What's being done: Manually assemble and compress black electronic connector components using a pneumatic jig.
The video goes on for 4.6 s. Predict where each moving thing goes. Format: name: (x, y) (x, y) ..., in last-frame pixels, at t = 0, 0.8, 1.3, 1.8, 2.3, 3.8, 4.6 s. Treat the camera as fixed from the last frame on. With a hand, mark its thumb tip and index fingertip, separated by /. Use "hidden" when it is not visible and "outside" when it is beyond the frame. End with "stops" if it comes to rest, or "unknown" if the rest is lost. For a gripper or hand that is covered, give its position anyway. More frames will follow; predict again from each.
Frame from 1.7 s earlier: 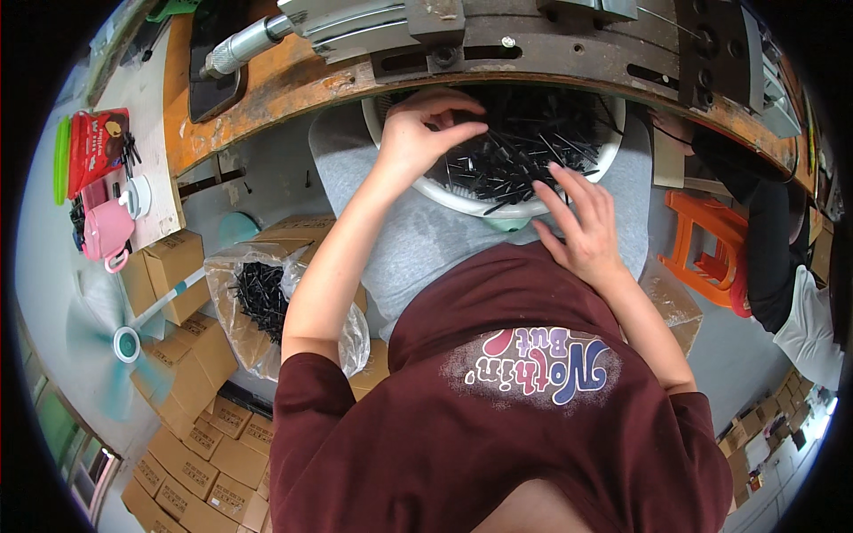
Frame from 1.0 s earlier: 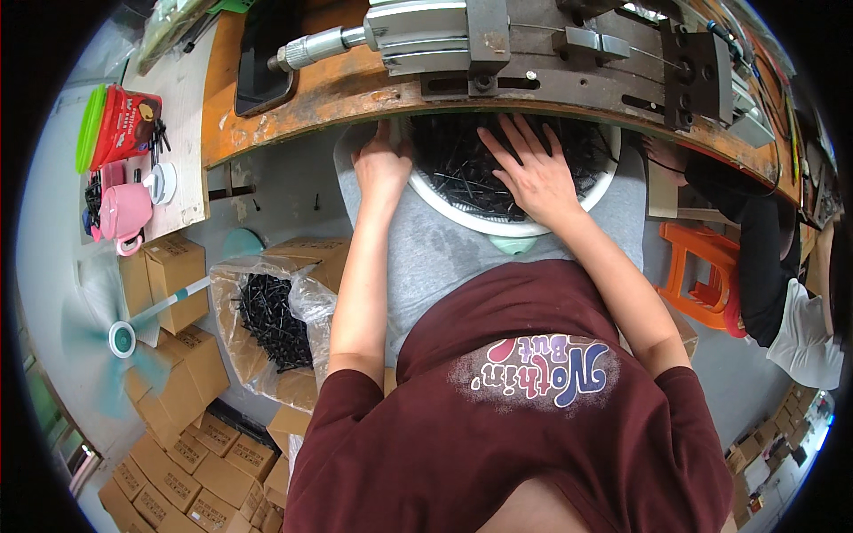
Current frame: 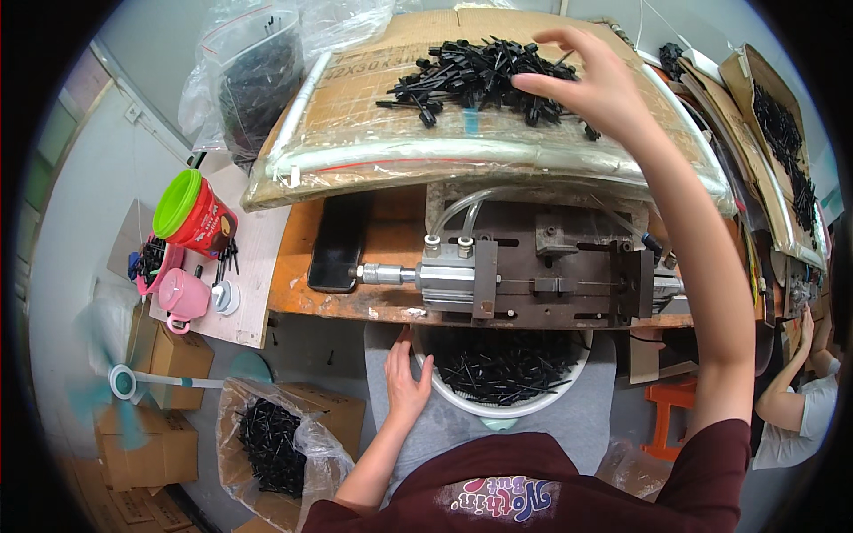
black plastic stem with cap: hidden hidden hidden (546, 61) (561, 48) (558, 270) (555, 275)
left hand: (427, 361)/(404, 343) (428, 363)/(404, 335) (423, 361)/(403, 334) (420, 361)/(401, 334) (429, 389)/(402, 354) (550, 342)/(561, 323) (547, 338)/(556, 319)
right hand: (517, 87)/(535, 45) (520, 98)/(512, 61) (512, 101)/(531, 61) (542, 73)/(550, 72) (567, 29)/(576, 41) (576, 102)/(557, 77) (557, 98)/(531, 68)

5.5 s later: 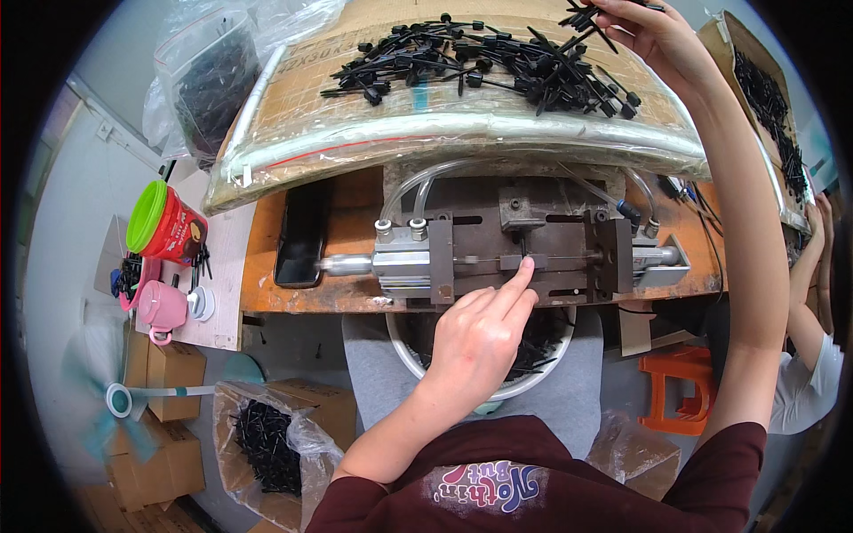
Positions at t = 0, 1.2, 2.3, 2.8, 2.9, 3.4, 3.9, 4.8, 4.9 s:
bunch of black plastic stems: (596, 19) (644, 257) (641, 314) (635, 323) (634, 325) (618, 324) (643, 292) (592, 335) (618, 316)
black plastic stem with cap: hidden hidden (523, 286) (525, 252) (526, 254) hidden hidden hidden hidden
left hand: (517, 323)/(527, 302) (526, 333)/(530, 306) (530, 358)/(530, 325) (527, 325)/(528, 301) (532, 332)/(538, 303) (557, 394)/(580, 360) (528, 343)/(532, 329) (544, 354)/(553, 311) (530, 347)/(547, 311)
right hand: outside (669, 260)/(662, 238) (638, 304)/(633, 295) (637, 312)/(632, 305) (633, 314)/(628, 306) (599, 321)/(591, 318) (642, 296)/(651, 276) (580, 310)/(594, 288) (602, 301)/(623, 286)

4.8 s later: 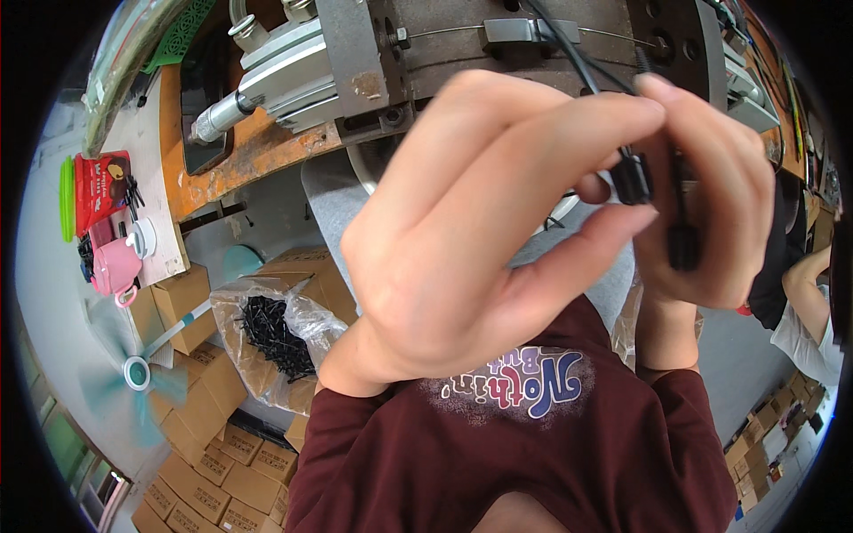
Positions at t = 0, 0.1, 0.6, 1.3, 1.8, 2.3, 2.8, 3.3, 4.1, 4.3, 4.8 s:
bunch of black plastic stems: (677, 180) (717, 157) (781, 196) (698, 215) hidden hidden hidden hidden hidden hidden hidden
black plastic stem with cap: (600, 107) (594, 93) (530, 21) hidden hidden hidden hidden hidden hidden hidden hidden
black plastic stem with cap: hidden hidden hidden (587, 78) (530, 20) (538, 45) hidden hidden hidden hidden hidden
black plastic stem with cap: hidden hidden hidden hidden (774, 204) (616, 67) (539, 51) hidden hidden hidden hidden
black plastic stem with cap: hidden hidden hidden hidden hidden hidden hidden (517, 219) (528, 228) (538, 235) (564, 276)
left hand: (590, 202)/(618, 120) (561, 187)/(599, 118) (547, 132)/(548, 101) (569, 193)/(587, 137) (543, 127)/(539, 109) (533, 171)/(534, 141) (458, 234)/(462, 210) (498, 231)/(494, 218) (520, 243)/(522, 218) (522, 264)/(530, 224) (532, 331)/(552, 305)
right hand: (649, 128)/(684, 93) (683, 122)/(731, 108) (767, 180)/(788, 121) (702, 152)/(730, 78) (745, 299)/(787, 120) (599, 158)/(632, 119) (553, 123)/(558, 96) (555, 217)/(557, 204) (563, 211)/(559, 203) (577, 192)/(571, 184) (626, 170)/(602, 166)

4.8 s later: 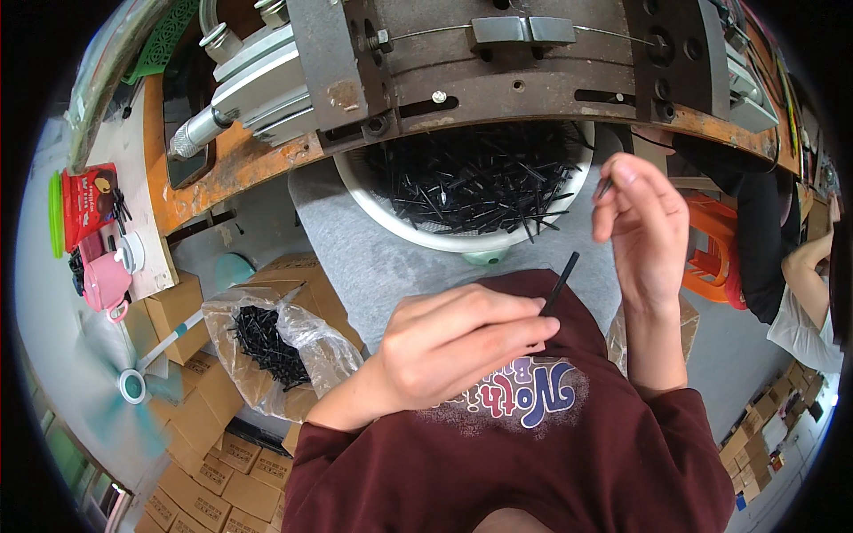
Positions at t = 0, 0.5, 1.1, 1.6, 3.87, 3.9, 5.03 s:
black plastic stem with cap: (560, 285) (579, 260) (581, 260) (582, 253) hidden hidden hidden
right hand: (623, 174)/(598, 170) (621, 187)/(588, 192) (617, 202)/(587, 213) (611, 215)/(588, 209) (514, 296)/(503, 289) (512, 301)/(501, 295) (519, 307)/(504, 298)

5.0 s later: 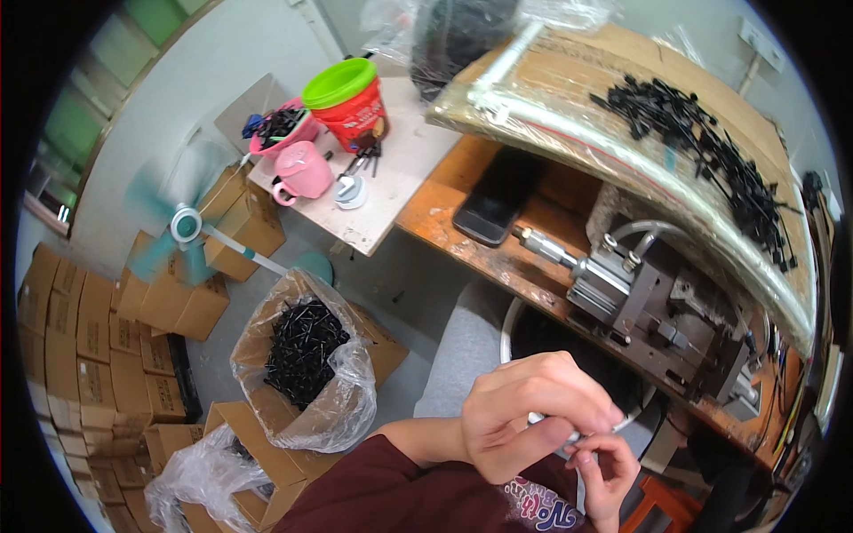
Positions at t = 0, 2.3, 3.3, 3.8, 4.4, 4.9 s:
left hand: (558, 439)/(590, 418) (183, 517)/(208, 529) (473, 497)/(497, 459) (460, 468)/(525, 415) outside (584, 493)/(582, 490)

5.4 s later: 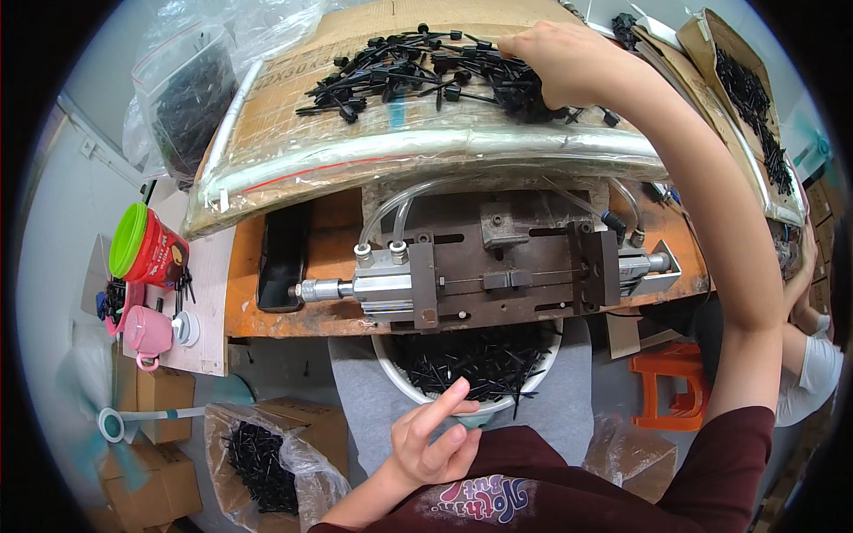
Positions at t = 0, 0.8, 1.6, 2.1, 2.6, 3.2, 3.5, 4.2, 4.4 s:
bunch of black plastic stems: (530, 88) (554, 28) (605, 142) (598, 265) (640, 248) (645, 317) (619, 332) (628, 299) (628, 312)
black plastic stem with cap: hidden hidden hidden (549, 342) (520, 322) (507, 269) (508, 268) hidden hidden
black plastic stem with cap: hidden hidden hidden hidden hidden hidden hidden (513, 298) (506, 271)
left hand: (473, 428)/(463, 425) (468, 425)/(459, 417) (508, 339)/(464, 249) (535, 394)/(542, 356) (522, 382)/(524, 349) (512, 341)/(513, 319) (520, 352)/(521, 319) (521, 370)/(520, 345) (515, 342)/(512, 321)
right hand: (558, 82)/(513, 50) (551, 52)/(559, 40) (621, 133)/(598, 119) (602, 268)/(585, 250) (645, 246)/(623, 215) (617, 301)/(634, 291) (610, 323)/(608, 306) (618, 300)/(628, 283) (609, 309)/(622, 294)

